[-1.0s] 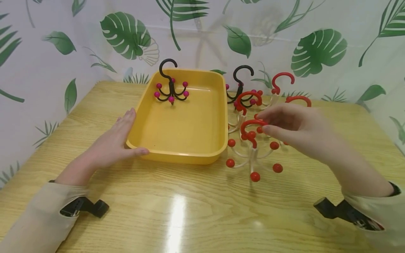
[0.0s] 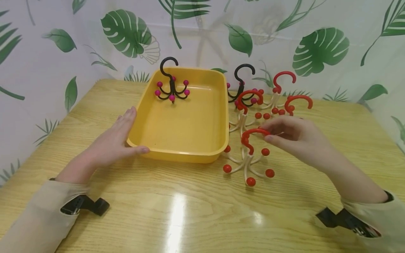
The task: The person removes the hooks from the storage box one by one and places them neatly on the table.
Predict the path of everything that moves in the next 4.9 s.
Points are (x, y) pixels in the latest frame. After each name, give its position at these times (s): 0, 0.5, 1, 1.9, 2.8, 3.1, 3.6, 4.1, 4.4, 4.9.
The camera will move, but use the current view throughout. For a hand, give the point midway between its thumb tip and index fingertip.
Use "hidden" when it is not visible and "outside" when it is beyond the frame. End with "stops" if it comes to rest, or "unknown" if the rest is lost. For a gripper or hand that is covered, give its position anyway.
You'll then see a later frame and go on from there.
right hand: (264, 134) (266, 137) (266, 138) (242, 78) (167, 47) (168, 55) (175, 65) (178, 69) (180, 70) (181, 73)

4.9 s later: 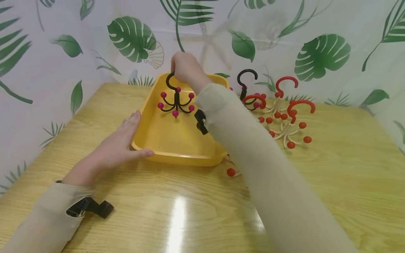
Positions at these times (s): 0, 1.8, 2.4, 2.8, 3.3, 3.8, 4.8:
black hook with pink ball tips: (177, 94) (258, 88) (320, 116) (319, 150) (308, 163) (305, 167) (304, 166)
right hand: (185, 78) (286, 50) (349, 80) (340, 122) (326, 139) (320, 145) (318, 146)

